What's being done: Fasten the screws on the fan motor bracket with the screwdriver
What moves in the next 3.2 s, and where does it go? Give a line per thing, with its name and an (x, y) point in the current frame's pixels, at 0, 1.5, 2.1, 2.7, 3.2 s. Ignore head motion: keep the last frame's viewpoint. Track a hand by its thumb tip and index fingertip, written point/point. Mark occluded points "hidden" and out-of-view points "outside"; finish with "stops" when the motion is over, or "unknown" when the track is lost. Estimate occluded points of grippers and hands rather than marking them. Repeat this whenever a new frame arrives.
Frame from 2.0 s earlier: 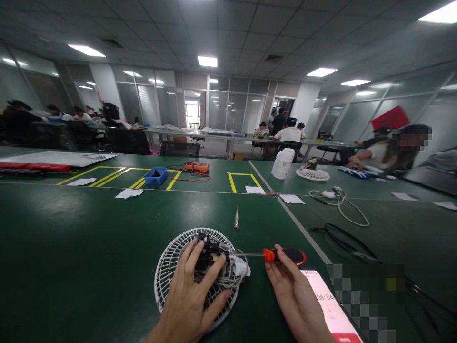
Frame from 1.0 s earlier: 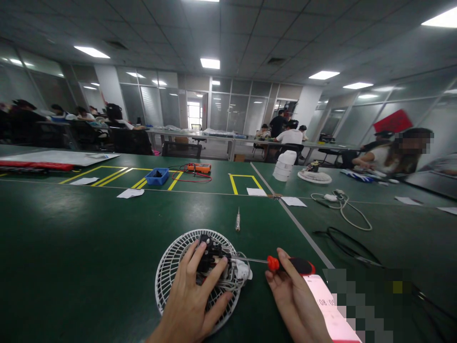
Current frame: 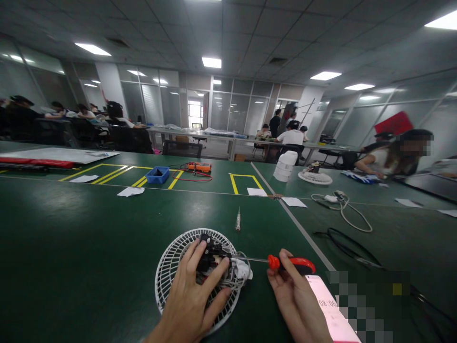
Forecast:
left hand: (218, 283)/(226, 260) (218, 283)/(226, 261) (217, 282)/(226, 260) (216, 257)/(204, 225) (221, 252)/(211, 220)
right hand: (280, 251)/(286, 252) (285, 258)/(288, 250) (283, 261)/(287, 254) (280, 254)/(283, 258) (280, 253)/(285, 262)

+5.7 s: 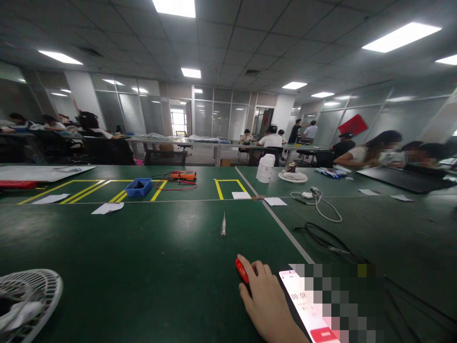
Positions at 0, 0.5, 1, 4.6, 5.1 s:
red and black screwdriver: (244, 274) (245, 271) (239, 267) (263, 288) (263, 288)
right hand: (245, 282)/(238, 255) (241, 278)/(239, 254) (234, 277)/(234, 267) unknown

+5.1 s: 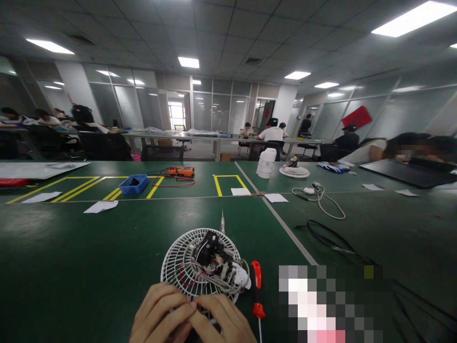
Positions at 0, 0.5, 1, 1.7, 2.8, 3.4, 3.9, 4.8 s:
red and black screwdriver: (258, 299) (258, 299) (248, 302) (248, 297) (245, 277) stops
left hand: (188, 314)/(192, 308) (189, 310)/(195, 316) (182, 302)/(189, 306) (173, 296)/(182, 292) (174, 295)/(176, 280) (174, 299)/(170, 279) (174, 299)/(172, 281) (176, 297)/(176, 286)
right hand: (195, 325)/(185, 313) (205, 326)/(199, 307) (246, 274)/(239, 268) (241, 276)/(247, 252) (259, 262)/(262, 260) stops

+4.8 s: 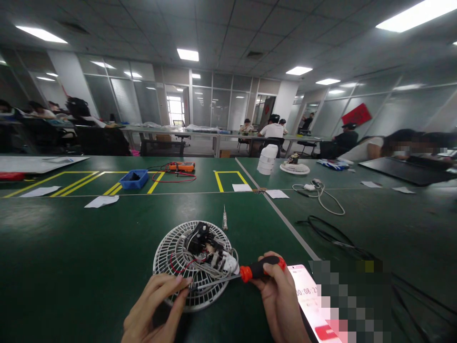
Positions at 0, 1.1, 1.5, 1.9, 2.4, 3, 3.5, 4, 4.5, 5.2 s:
red and black screwdriver: (251, 272) (254, 272) (254, 272) (255, 273) (256, 273) (255, 275) (253, 273) (249, 266) (264, 258) (259, 263)
white fan grille with motor: (195, 262) (195, 262) (195, 262) (195, 262) (195, 262) (195, 262) (195, 262) (195, 262) (195, 263) (177, 285)
left hand: (182, 289)/(183, 279) (184, 288)/(184, 275) (183, 289)/(185, 278) (181, 291)/(186, 283) (181, 292)/(185, 285) (181, 294)/(182, 287) (180, 293)/(182, 284) (178, 282)/(171, 267) (203, 256)/(181, 221) (181, 275)/(165, 251)
right hand: (265, 258)/(267, 256) (268, 259)/(272, 256) (269, 260)/(273, 255) (269, 259)/(274, 255) (271, 260)/(277, 255) (271, 263)/(277, 256) (273, 267)/(276, 254) (269, 257)/(264, 249) (278, 255)/(282, 260) (274, 257)/(278, 257)

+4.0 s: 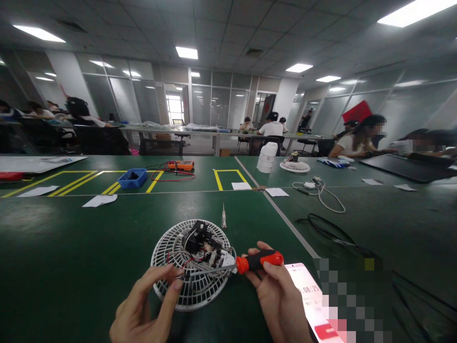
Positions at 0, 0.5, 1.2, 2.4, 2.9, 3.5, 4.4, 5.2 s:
red and black screwdriver: (247, 264) (262, 256) (258, 261) (255, 260) (256, 258) (255, 257) (252, 255) (252, 254)
white fan grille with motor: (193, 261) (193, 262) (175, 284) (175, 283) (176, 284) (173, 285) stops
left hand: (175, 281)/(168, 266) (200, 255)/(178, 219) (178, 274)/(162, 250) (179, 276)/(163, 252) (180, 275)/(163, 250) (197, 258)/(181, 238) (193, 261)/(174, 241) (192, 263)/(171, 242)
right hand: (268, 255)/(262, 247) (277, 253)/(281, 258) (273, 255)/(277, 255) (272, 249)/(272, 246) (271, 250)/(271, 243) (267, 244)/(268, 241) (268, 247)/(264, 241) (265, 248)/(266, 238)

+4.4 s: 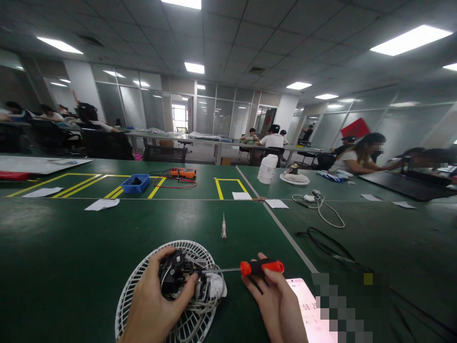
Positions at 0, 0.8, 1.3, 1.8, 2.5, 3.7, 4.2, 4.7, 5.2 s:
right hand: (267, 260)/(263, 254) (264, 261)/(265, 251) (261, 263)/(264, 253) (256, 262)/(261, 258) (256, 263)/(259, 263) (261, 260)/(262, 263) (262, 258)/(259, 258) (257, 260)/(258, 257) (262, 260)/(263, 253)

